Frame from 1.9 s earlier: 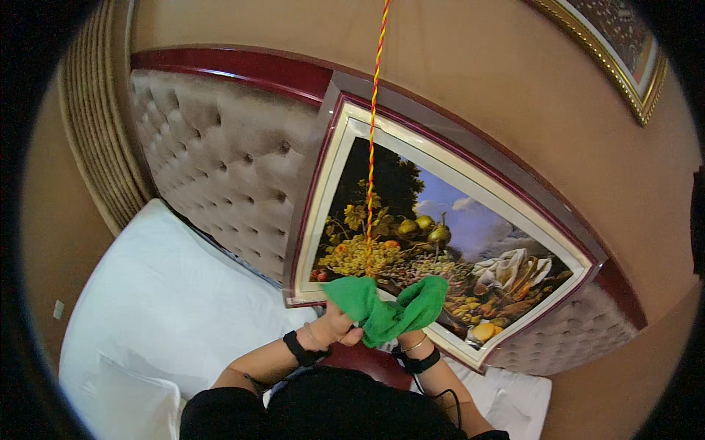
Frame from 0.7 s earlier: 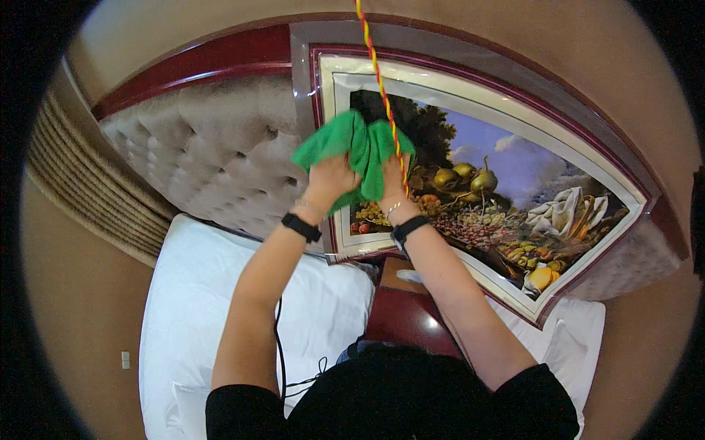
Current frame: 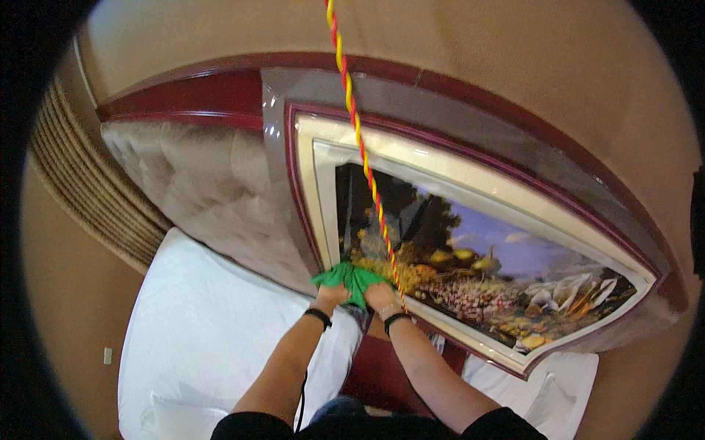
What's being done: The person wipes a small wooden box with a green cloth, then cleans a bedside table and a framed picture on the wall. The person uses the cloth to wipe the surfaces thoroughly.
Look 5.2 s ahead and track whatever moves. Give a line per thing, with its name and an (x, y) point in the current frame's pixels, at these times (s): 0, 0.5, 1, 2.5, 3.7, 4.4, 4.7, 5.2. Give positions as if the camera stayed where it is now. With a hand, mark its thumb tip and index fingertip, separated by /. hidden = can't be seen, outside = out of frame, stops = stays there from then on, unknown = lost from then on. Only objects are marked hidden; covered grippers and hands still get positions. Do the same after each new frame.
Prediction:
green cloth: (350, 279) (350, 283) (341, 161) (352, 245) (358, 279) (333, 94) (352, 112) (352, 164)
left hand: (354, 285)/(350, 275) (344, 293)/(342, 277) (340, 194)/(332, 173) (358, 258)/(352, 233) (357, 295)/(355, 287) (327, 124)/(327, 92) (341, 135)/(329, 97) (353, 183)/(343, 155)
right hand: (371, 295)/(373, 295) (369, 296)/(370, 296) (357, 190)/(358, 163) (360, 260)/(363, 250) (374, 293)/(378, 288) (356, 128)/(362, 94) (360, 140)/(368, 100) (364, 191)/(369, 167)

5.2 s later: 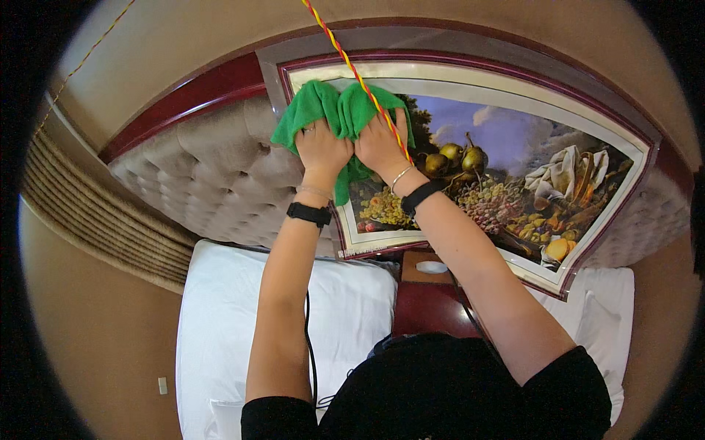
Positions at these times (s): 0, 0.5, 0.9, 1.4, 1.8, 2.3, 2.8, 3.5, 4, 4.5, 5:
green cloth: (340, 113) (356, 178) (370, 216) (377, 240) (413, 242) (399, 269) (518, 296) (566, 313) (531, 279) (525, 283) (552, 299)
fruit still-life picture: (474, 170) (474, 170) (474, 170) (474, 170) (474, 170) (474, 170) (474, 170) (455, 163) (467, 167) (470, 168) (477, 170)
left hand: (345, 128)/(332, 109) (360, 187)/(352, 166) (373, 217)/(366, 212) (373, 250)/(368, 240) (399, 256)/(403, 246) (396, 289)/(398, 275) (501, 321)/(507, 305) (494, 261)/(507, 260) (498, 262)/(515, 259) (502, 259)/(520, 258) (526, 293)/(523, 278)
right hand: (355, 131)/(353, 111) (371, 191)/(368, 184) (389, 231)/(392, 232) (400, 244)/(396, 242) (437, 250)/(434, 249) (430, 279)/(425, 271) (509, 305)/(514, 285) (543, 318)/(558, 295) (520, 281)/(532, 263) (519, 289)/(528, 273) (558, 282)/(576, 277)

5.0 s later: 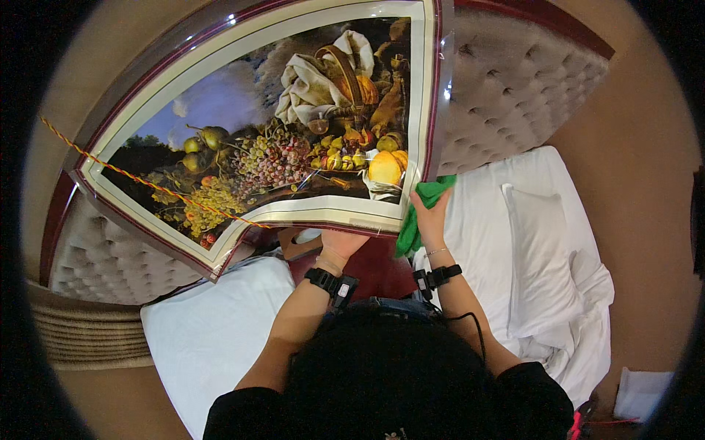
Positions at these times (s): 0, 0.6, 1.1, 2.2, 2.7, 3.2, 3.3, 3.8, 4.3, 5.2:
green cloth: (419, 214) (417, 259) (450, 263) (393, 386) (396, 320) (388, 304) (384, 305) (387, 295) (387, 301) (376, 313)
left hand: (376, 223)/(368, 208) (347, 224)/(365, 216) (370, 260)/(382, 263) (413, 400)/(409, 399) (380, 336)/(378, 341) (374, 313)/(371, 317) (369, 307)/(368, 309) (365, 294)/(366, 291) (366, 302)/(367, 297) (354, 323)/(362, 321)
right hand: (413, 195)/(441, 179) (419, 240)/(418, 242) (447, 255)/(445, 253) (403, 381)/(400, 375) (409, 314)/(403, 309) (400, 297)/(405, 288) (393, 296)/(402, 286) (396, 295)/(399, 289) (388, 304)/(392, 294) (366, 314)/(364, 308)

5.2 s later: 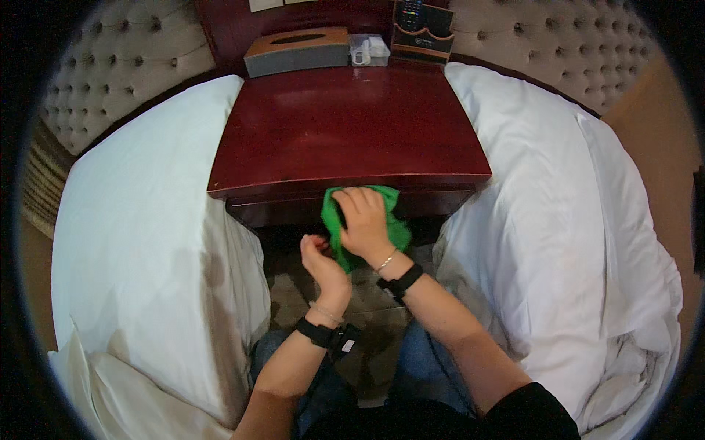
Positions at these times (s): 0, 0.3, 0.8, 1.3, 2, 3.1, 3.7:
green cloth: (363, 220) (355, 220) (409, 226) (432, 206) (267, 206) (345, 197) (342, 199)
left hand: (308, 234)/(325, 239) (381, 260)/(370, 270) (413, 275)/(388, 233) (405, 232)/(400, 206) (265, 208)/(246, 197) (320, 194)/(302, 183) (305, 190)/(273, 184)
right hand: (342, 217)/(341, 193) (368, 214)/(380, 193) (400, 229)/(430, 206) (459, 196)/(472, 187) (279, 223)/(281, 208) (365, 199)/(367, 191) (375, 191)/(391, 181)

